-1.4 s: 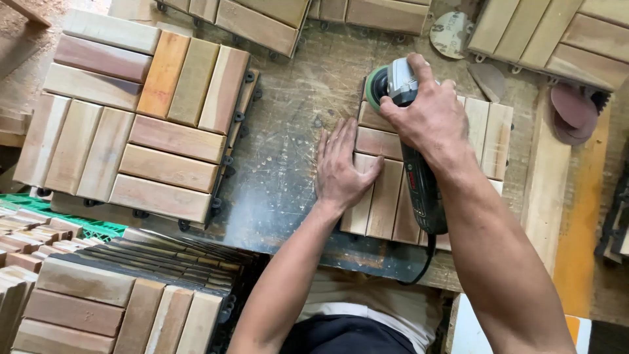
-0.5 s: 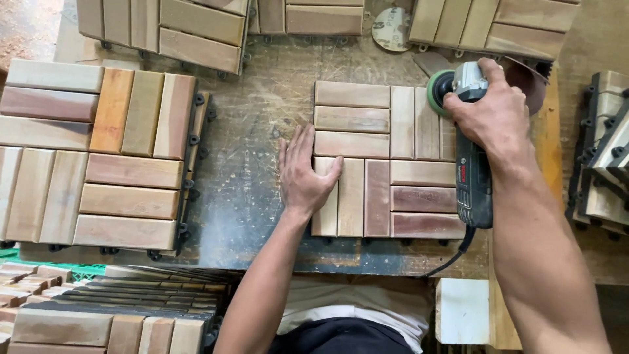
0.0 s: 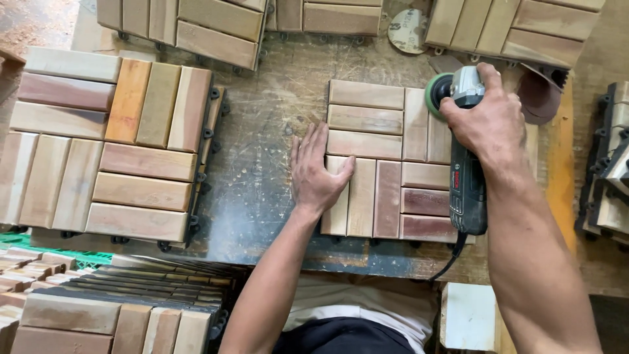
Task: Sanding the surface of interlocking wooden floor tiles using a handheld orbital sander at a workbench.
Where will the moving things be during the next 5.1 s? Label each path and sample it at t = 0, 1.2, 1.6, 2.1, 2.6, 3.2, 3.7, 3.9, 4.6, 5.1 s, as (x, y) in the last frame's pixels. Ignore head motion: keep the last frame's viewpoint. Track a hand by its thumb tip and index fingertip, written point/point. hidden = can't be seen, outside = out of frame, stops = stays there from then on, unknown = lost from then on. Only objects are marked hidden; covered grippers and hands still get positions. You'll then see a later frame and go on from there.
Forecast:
handheld orbital sander with green pad: (465, 144) (396, 139) (381, 138) (372, 138) (379, 138) (419, 141) (456, 145) (475, 145) (506, 167) (505, 190)
left hand: (352, 158)/(326, 123) (351, 159)/(324, 127) (351, 158)/(323, 127) (350, 158)/(323, 127) (351, 158)/(325, 127) (351, 158)/(325, 126) (364, 152)/(338, 108) (375, 145)/(334, 93) stops
right hand: (449, 102)/(481, 67) (361, 98)/(387, 56) (347, 97)/(372, 55) (335, 97)/(357, 56) (343, 97)/(366, 56) (390, 99)/(416, 59) (433, 102)/(463, 64) (455, 103)/(487, 67) (486, 124)/(520, 90) (482, 146)/(516, 110)

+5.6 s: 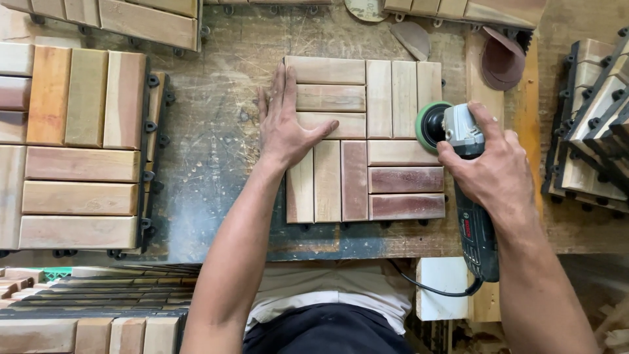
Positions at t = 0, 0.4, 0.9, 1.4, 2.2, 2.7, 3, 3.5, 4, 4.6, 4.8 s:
handheld orbital sander with green pad: (470, 187) (464, 171) (463, 141) (450, 117) (441, 134) (444, 162) (448, 181) (428, 184) (430, 163) (415, 130) (413, 124)
right hand: (443, 143)/(472, 101) (437, 128)/(468, 87) (436, 98)/(470, 56) (423, 75)/(449, 33) (411, 93)/(437, 48) (416, 119)/(443, 76) (418, 139)/(445, 93) (395, 150)/(416, 105) (396, 124)/(419, 80) (378, 89)/(400, 45) (376, 81)/(398, 39)

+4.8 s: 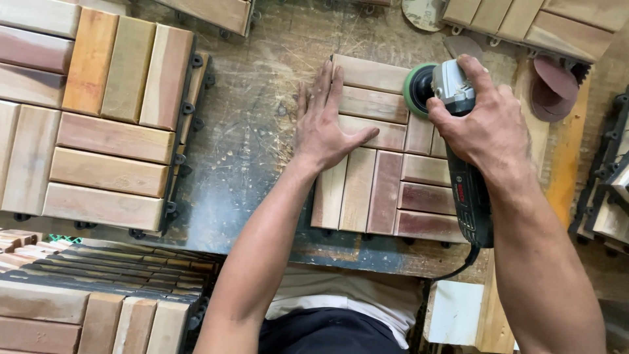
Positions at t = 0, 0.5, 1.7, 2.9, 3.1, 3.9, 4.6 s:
handheld orbital sander with green pad: (463, 148) (462, 133) (456, 167) (450, 226) (451, 229) (500, 247) (513, 247)
left hand: (378, 129)/(338, 68) (377, 128)/(339, 67) (378, 124)/(340, 67) (358, 109)/(340, 68) stops
right hand: (433, 98)/(463, 56) (435, 80)/(466, 38) (429, 118)/(459, 76) (420, 192)/(450, 143) (421, 195)/(452, 146) (478, 203)/(515, 161) (494, 199)/(530, 164)

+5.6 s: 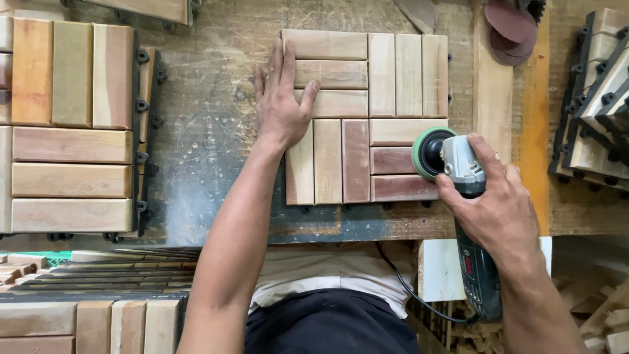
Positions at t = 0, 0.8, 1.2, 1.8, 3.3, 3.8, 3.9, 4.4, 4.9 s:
handheld orbital sander with green pad: (471, 218) (421, 204) (422, 220) (415, 230) (452, 242) (464, 244) (466, 245) (472, 249) (458, 239)
right hand: (441, 179)/(473, 132) (387, 182)/(410, 125) (388, 202)/(410, 144) (381, 220)/(402, 162) (421, 223)/(452, 169) (437, 219)/(472, 169) (440, 219)/(475, 170) (450, 219)/(487, 172) (433, 210)/(468, 163)

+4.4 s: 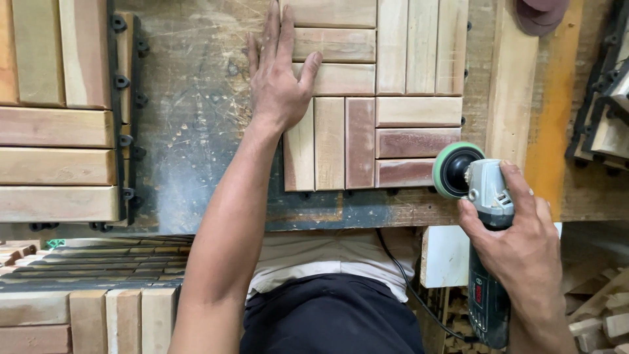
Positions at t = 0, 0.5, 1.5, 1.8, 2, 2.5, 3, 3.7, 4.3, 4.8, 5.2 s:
handheld orbital sander with green pad: (486, 242) (472, 232) (411, 227) (407, 229) (407, 228) (408, 222) (407, 212) (410, 200) (411, 187) (411, 178) (409, 174)
right hand: (463, 209)/(507, 159) (446, 200)/(487, 149) (377, 221)/(394, 159) (374, 226)/(389, 165) (373, 226)/(389, 163) (373, 218)/(390, 156) (374, 206)/(391, 140) (376, 192)/(394, 125) (376, 173)/(397, 106) (376, 163)/(397, 95) (374, 158)/(395, 89)

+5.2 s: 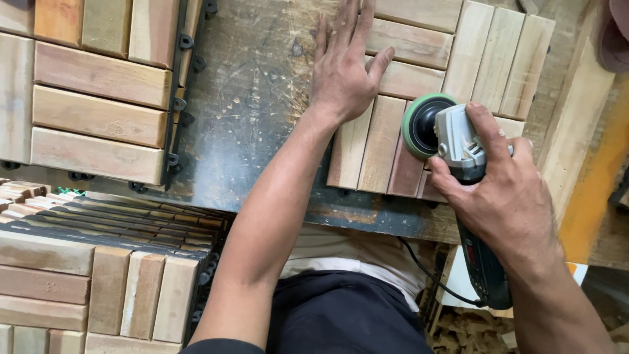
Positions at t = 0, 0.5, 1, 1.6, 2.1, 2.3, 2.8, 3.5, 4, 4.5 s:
handheld orbital sander with green pad: (469, 193) (467, 182) (472, 170) (454, 145) (487, 140) (499, 149) (478, 171) (439, 188) (434, 210) (428, 215)
left hand: (391, 50)/outside (391, 50)/outside (386, 48)/outside (381, 41)/outside (386, 45)/outside (386, 45)/outside (389, 47)/outside (380, 45)/outside (384, 47)/outside (386, 50)/(367, 2)
right hand: (432, 169)/(473, 102) (432, 155)/(471, 89) (438, 137)/(478, 76) (420, 110)/(461, 45) (458, 99)/(502, 39) (471, 105)/(514, 52) (445, 137)/(487, 74) (403, 171)/(433, 99) (395, 200)/(420, 134) (390, 206)/(410, 143)

